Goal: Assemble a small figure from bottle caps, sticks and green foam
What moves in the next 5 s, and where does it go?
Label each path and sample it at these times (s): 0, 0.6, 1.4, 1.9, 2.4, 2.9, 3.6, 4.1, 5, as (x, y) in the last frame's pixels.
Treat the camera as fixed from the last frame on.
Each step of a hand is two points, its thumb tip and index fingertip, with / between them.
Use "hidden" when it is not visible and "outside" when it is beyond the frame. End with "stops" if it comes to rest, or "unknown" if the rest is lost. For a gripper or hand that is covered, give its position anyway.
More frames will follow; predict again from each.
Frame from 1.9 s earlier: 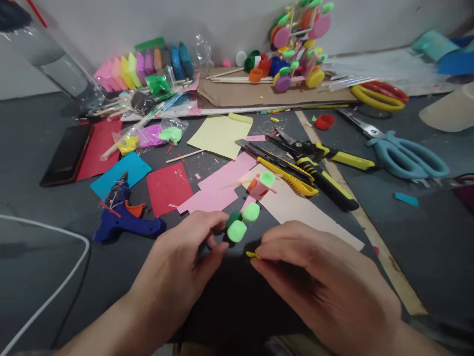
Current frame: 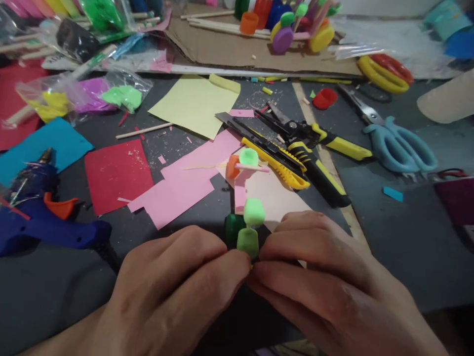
left hand: (218, 279)/(247, 270) (221, 272)/(247, 270) (254, 267)/(243, 283) (251, 269)/(240, 278) (244, 269)/(238, 269) (246, 266)/(248, 268) (250, 261)/(249, 269) (244, 256)/(250, 258) (243, 255)/(249, 269)
right hand: (258, 273)/(249, 273) (269, 276)/(258, 269) (266, 269)/(261, 273) (271, 273)/(263, 276) (266, 268)/(256, 269) (264, 264)/(256, 268) (264, 270)/(258, 271) (263, 268)/(257, 268) (263, 266)/(255, 267)

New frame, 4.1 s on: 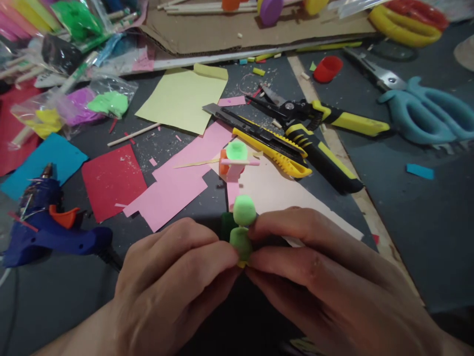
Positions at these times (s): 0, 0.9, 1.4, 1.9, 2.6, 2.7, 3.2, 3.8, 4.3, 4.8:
toy bike of bottle caps, pink sticks and green foam: (240, 207) (239, 206) (238, 207) (238, 206) (236, 205) (236, 205) (237, 204) (235, 193) (234, 196) (238, 198)
small yellow foam clay strip: (243, 264) (244, 263) (244, 264) (245, 264) (243, 260) (243, 260) (240, 259) (239, 246) (239, 251) (255, 258)
left hand: (233, 255)/(240, 257) (232, 254)/(240, 268) (230, 255)/(237, 263) (232, 255)/(239, 261) (228, 251)/(241, 256) (228, 252)/(241, 256) (225, 249)/(226, 233) (233, 234)/(217, 210) (224, 236)/(228, 217) (224, 256)/(230, 238)
right hand: (255, 267)/(248, 267) (254, 264)/(245, 266) (252, 266)/(249, 272) (257, 269)/(252, 263) (253, 260)/(241, 256) (252, 259)/(242, 257) (292, 231)/(283, 212) (295, 222)/(282, 187) (239, 255)/(244, 227) (258, 260)/(246, 249)

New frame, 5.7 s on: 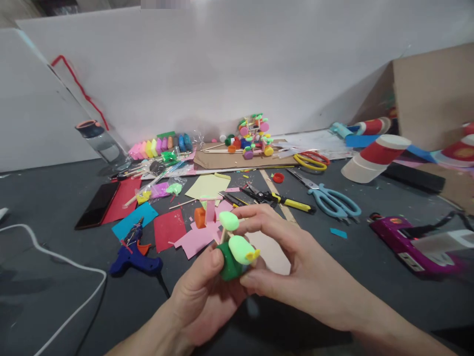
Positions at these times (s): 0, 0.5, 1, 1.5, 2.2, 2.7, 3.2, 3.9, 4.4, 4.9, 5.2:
small yellow foam clay strip: (253, 256) (244, 236) (249, 241) (249, 241) (250, 245) (250, 242) (250, 243) (251, 244) (249, 244) (250, 247) (251, 249)
left hand: (221, 242)/(245, 243) (227, 235)/(241, 233) (229, 235)/(245, 242) (234, 237)/(248, 241) (229, 237)/(248, 241) (232, 241)/(249, 249) (234, 238)/(249, 246) (237, 244)/(251, 250) (232, 240)/(248, 245) (232, 248)/(248, 250) (232, 251)/(247, 253)
right hand: (242, 275)/(235, 241) (243, 239)/(243, 234) (245, 239)/(248, 240) (246, 241)/(246, 237) (252, 231)/(247, 231) (248, 235)/(248, 236) (246, 240)/(247, 234) (247, 241)/(245, 233) (247, 242)/(244, 232) (250, 245)/(252, 245) (252, 244)/(253, 246)

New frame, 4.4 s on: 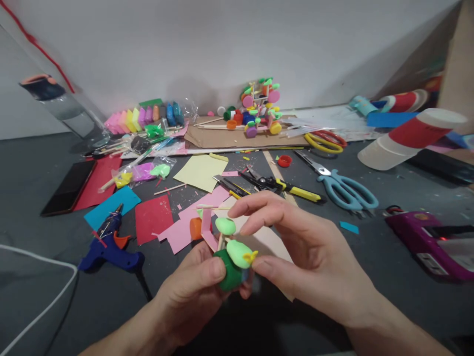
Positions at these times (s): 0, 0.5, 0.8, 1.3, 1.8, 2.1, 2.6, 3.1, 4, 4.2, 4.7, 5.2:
toy bike of bottle caps, pink sticks and green foam: (224, 242) (225, 244) (225, 245) (228, 249) (233, 255) (234, 256) (233, 256) (233, 256) (231, 255) (231, 255) (226, 254) (178, 269)
small yellow foam clay strip: (250, 257) (250, 262) (252, 263) (254, 268) (261, 279) (264, 280) (264, 280) (261, 280) (265, 279) (265, 279) (258, 282) (253, 258)
left hand: (226, 248)/(247, 254) (225, 261)/(246, 259) (225, 264)/(245, 263) (232, 258)/(251, 264) (242, 261)/(260, 277) (241, 271)/(258, 279) (246, 273)/(261, 282) (243, 272)/(260, 276) (245, 279)/(258, 276) (244, 277)/(258, 274) (243, 279)/(248, 273) (240, 282)/(221, 245)
right hand: (248, 257)/(244, 242) (252, 261)/(255, 262) (256, 260)/(257, 265) (260, 259)/(255, 266) (258, 278)/(253, 284) (263, 285)/(257, 292) (268, 273)/(258, 287) (265, 273)/(255, 286) (254, 286)/(257, 289) (253, 286)/(259, 293) (265, 304)/(251, 268) (251, 284)/(248, 244)

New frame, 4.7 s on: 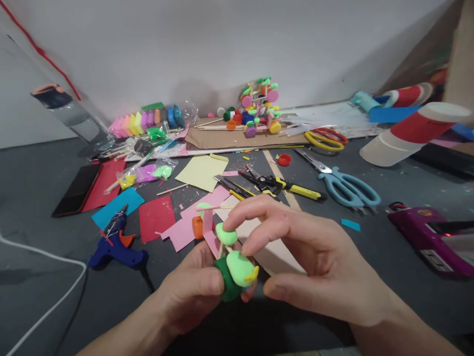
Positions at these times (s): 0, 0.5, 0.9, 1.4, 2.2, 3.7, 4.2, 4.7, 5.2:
toy bike of bottle caps, pink sticks and green foam: (223, 249) (176, 262) (200, 282) (199, 281) (193, 275) (188, 269) stops
small yellow foam clay strip: (253, 275) (247, 252) (247, 242) (250, 243) (245, 237) stops
left hand: (238, 272)/(243, 267) (235, 274)/(217, 239) (226, 261)/(228, 245) (227, 261)/(227, 246) (226, 253)/(223, 237) (229, 260)/(220, 237) (230, 260)/(222, 237) (230, 263)/(220, 237) (231, 265)/(222, 239)
right hand: (256, 292)/(242, 259) (245, 276)/(241, 238) (243, 238)/(249, 246) (251, 229)/(251, 242) (247, 233)/(251, 244) (247, 239)/(248, 241) (250, 235)/(251, 238) (250, 240)/(252, 244) (251, 241)/(254, 247)

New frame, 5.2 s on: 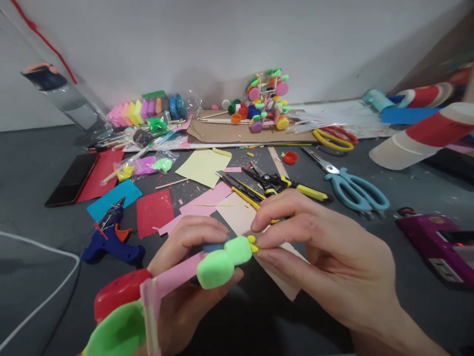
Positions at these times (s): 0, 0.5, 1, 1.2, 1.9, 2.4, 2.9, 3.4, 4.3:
left hand: (234, 268)/(226, 241) (232, 265)/(222, 237) (229, 266)/(220, 239) (230, 264)/(222, 239) (231, 259)/(225, 240) (234, 263)/(229, 245) (233, 261)/(224, 239) (231, 256)/(224, 243) (227, 257)/(225, 244)
right hand: (259, 246)/(263, 252) (258, 254)/(249, 253) (261, 248)/(253, 247) (257, 248)/(251, 247) (260, 235)/(256, 233) (253, 242)/(249, 240) (256, 252)/(253, 248) (253, 250)/(253, 253) (252, 247)/(255, 253)

